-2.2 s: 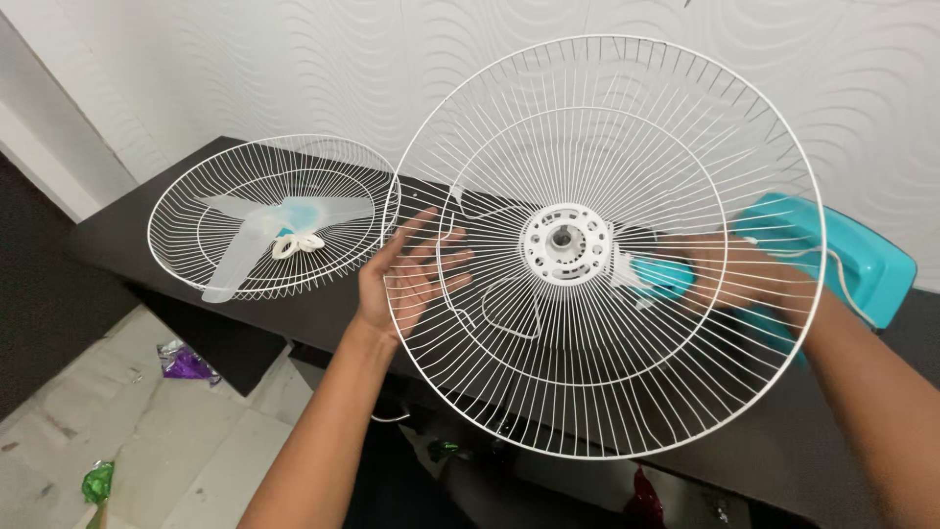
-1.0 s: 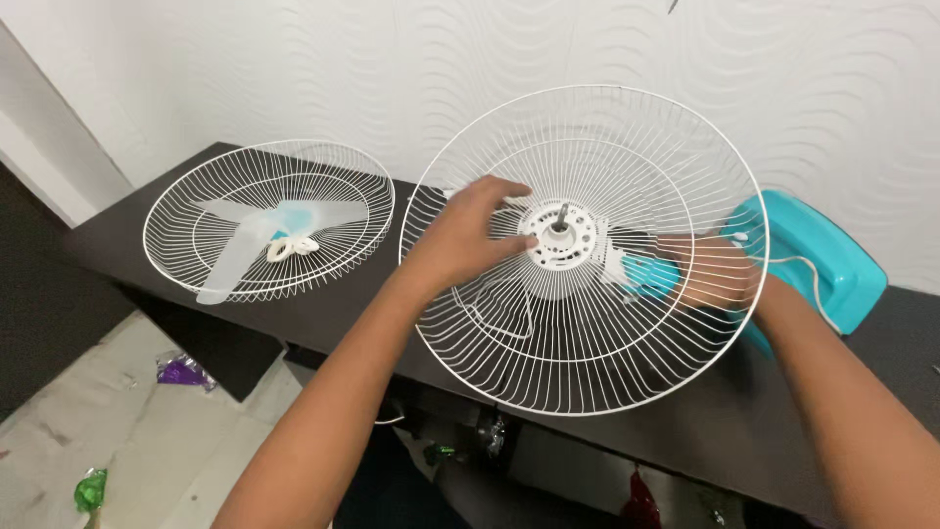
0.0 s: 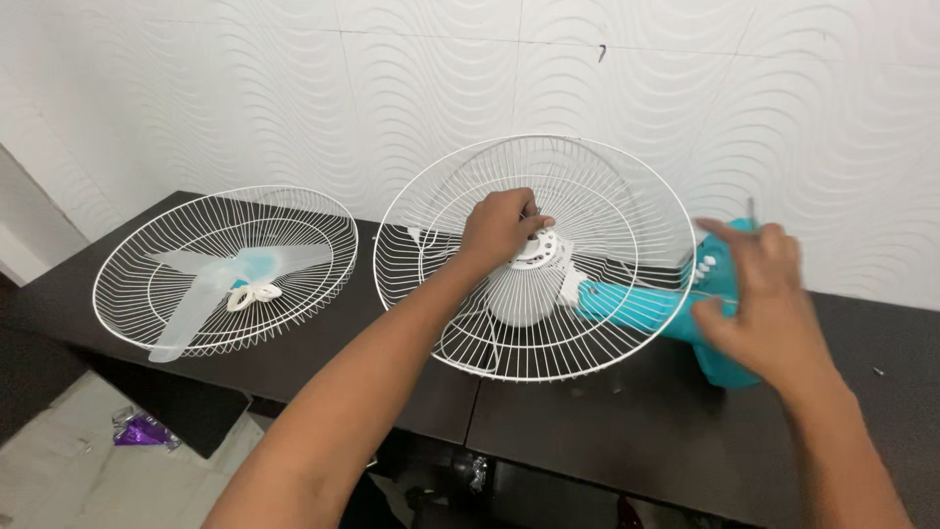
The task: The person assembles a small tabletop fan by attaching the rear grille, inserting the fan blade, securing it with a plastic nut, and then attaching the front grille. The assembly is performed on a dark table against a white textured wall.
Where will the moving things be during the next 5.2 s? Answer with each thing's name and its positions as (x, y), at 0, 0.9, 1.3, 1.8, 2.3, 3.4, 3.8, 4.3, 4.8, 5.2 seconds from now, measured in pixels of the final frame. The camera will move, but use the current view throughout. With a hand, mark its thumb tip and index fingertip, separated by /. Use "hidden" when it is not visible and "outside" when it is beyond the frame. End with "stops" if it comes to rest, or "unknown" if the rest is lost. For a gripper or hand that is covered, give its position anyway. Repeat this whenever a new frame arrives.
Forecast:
green-handled screwdriver: (754, 223) hidden hidden hidden hidden hidden hidden hidden (559, 228) (562, 226)
left hand: (555, 224)/(531, 227) (512, 296)/(506, 239) (373, 209)/(365, 183) (555, 314)/(527, 249) (561, 313)/(523, 251) unknown
right hand: (703, 308)/(697, 234) (625, 339)/(625, 319) (649, 340)/(636, 311) (639, 346)/(627, 311) (626, 366)/(591, 338) (536, 275)/(531, 238) (533, 273)/(529, 240) (532, 276)/(527, 243) (534, 272)/(528, 243) (547, 278)/(529, 245)

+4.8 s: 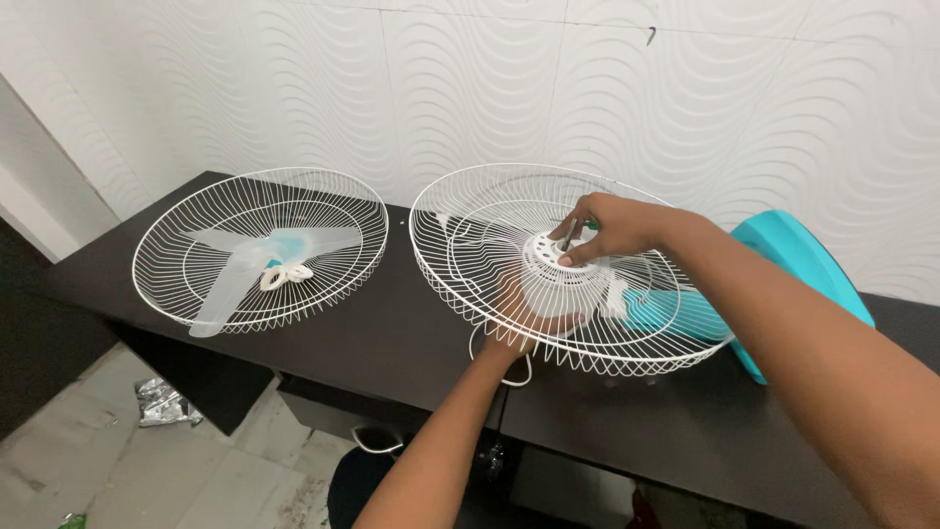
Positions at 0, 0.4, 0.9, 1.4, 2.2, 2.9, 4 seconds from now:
right hand: (564, 270)/(557, 240) (577, 276)/(557, 242) (582, 280)/(554, 242) (586, 278)/(561, 240) (583, 268)/(568, 231) (576, 268)/(567, 234) (576, 278)/(560, 240)

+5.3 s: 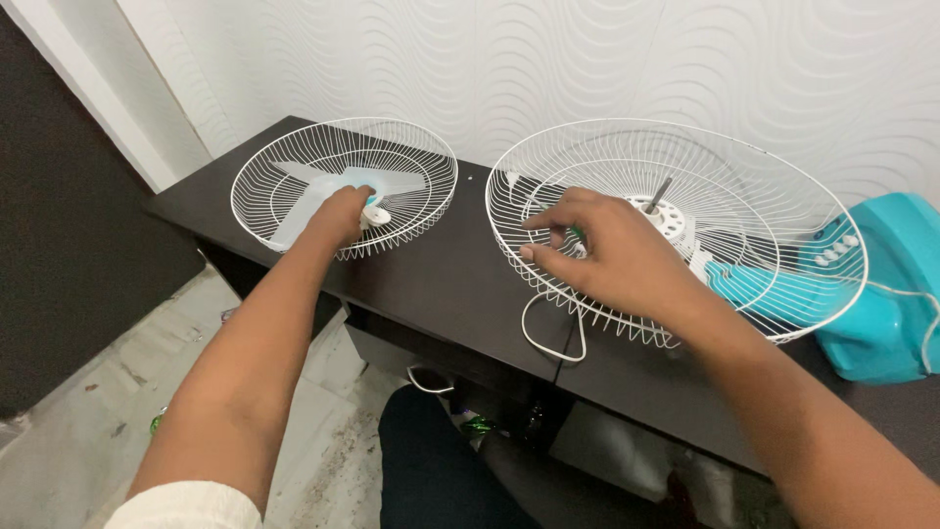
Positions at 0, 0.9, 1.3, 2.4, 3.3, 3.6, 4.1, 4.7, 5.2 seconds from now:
white plastic ring nut: (363, 219) (539, 203) (741, 217) (659, 205) stops
green-handled screwdriver: (577, 234) (672, 234) (784, 214) (678, 185) (722, 208) (736, 215) (705, 176) hidden hidden
left hand: (355, 225)/(373, 191) (514, 223)/(496, 145) (696, 214)/(693, 131) (634, 265)/(618, 219) (636, 267)/(617, 212) (636, 265)/(615, 199) (635, 256)/(632, 193) (655, 215)/(631, 188) (636, 200)/(650, 158)
right hand: (524, 254)/(529, 232) (617, 258)/(620, 204) (695, 254)/(735, 166) (654, 230)/(650, 186) (631, 225)/(665, 199) (656, 208)/(693, 190) (659, 205)/(685, 191) (677, 218)/(677, 212) (671, 220)/(678, 206)

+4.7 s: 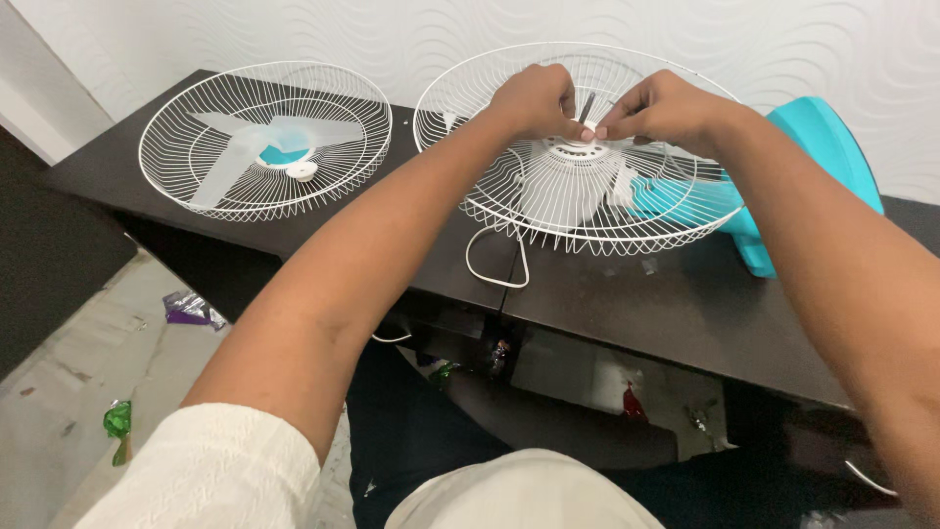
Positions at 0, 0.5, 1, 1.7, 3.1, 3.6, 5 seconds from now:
left hand: (582, 142)/(559, 117) (564, 129)/(575, 84) (557, 122)/(575, 89) (575, 150)/(564, 93) (569, 152)/(575, 88) (569, 157)/(578, 96) (559, 144)/(555, 118)
right hand: (600, 141)/(602, 136) (596, 144)/(603, 130) (614, 148)/(598, 128) (628, 148)/(595, 124) (586, 152)/(612, 151) stops

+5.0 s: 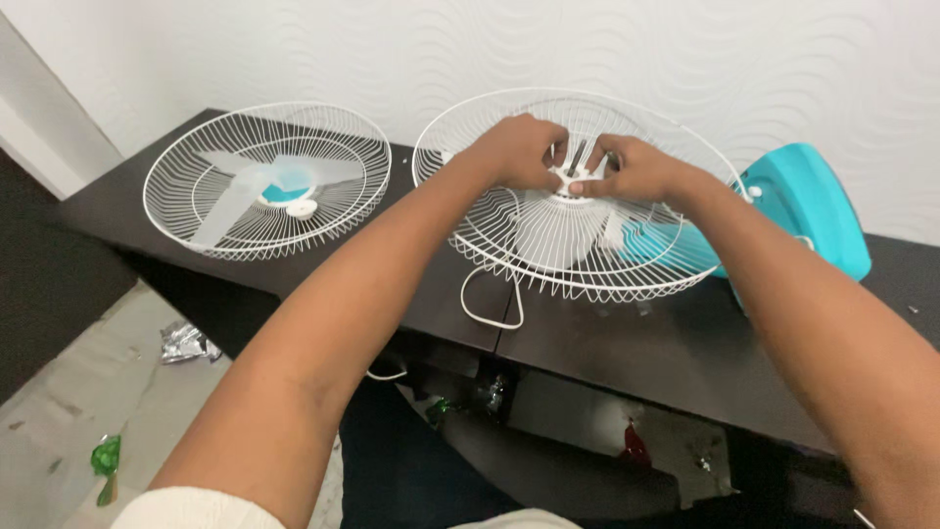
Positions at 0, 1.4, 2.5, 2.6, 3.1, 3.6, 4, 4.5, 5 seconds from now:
left hand: (554, 186)/(550, 162) (550, 185)/(560, 147) (565, 203)/(561, 147) (564, 201)/(564, 145) (557, 196)/(569, 145) (553, 186)/(568, 146) (551, 182)/(561, 144) (546, 202)/(567, 149) (566, 205)/(575, 148)
right hand: (576, 195)/(594, 176) (584, 197)/(590, 192) (574, 196)/(595, 188) (576, 192)/(594, 188) (578, 195)/(585, 181) (580, 199)/(592, 187) (577, 203)/(581, 181) (566, 205)/(593, 192) (597, 182)/(592, 191)

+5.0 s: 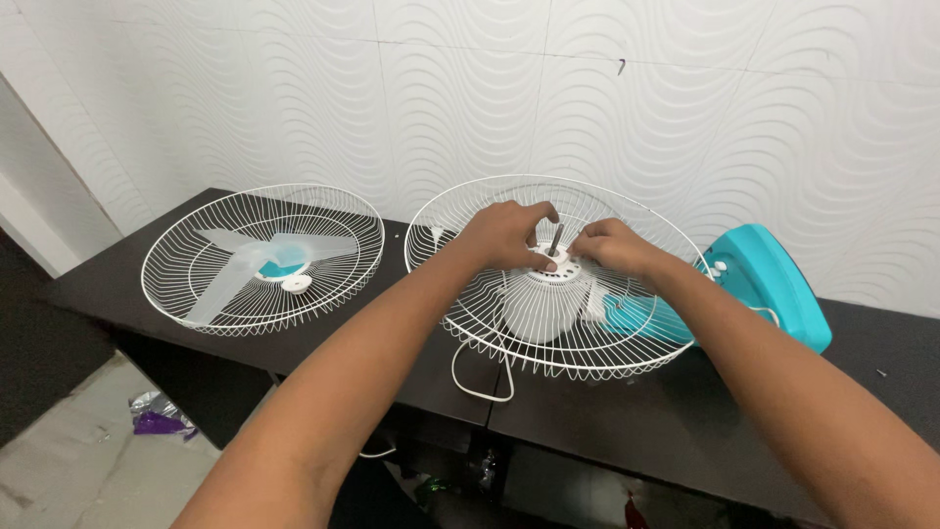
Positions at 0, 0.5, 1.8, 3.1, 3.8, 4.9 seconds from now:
left hand: (547, 276)/(553, 224) (536, 263)/(545, 224) (547, 271)/(558, 225) (542, 276)/(549, 226) (533, 261)/(555, 219) (555, 278)/(553, 218)
right hand: (575, 254)/(572, 262) (574, 269)/(568, 241) (586, 262)/(576, 263) (568, 251)/(574, 259) (587, 264)/(574, 266) (593, 266)/(572, 257)

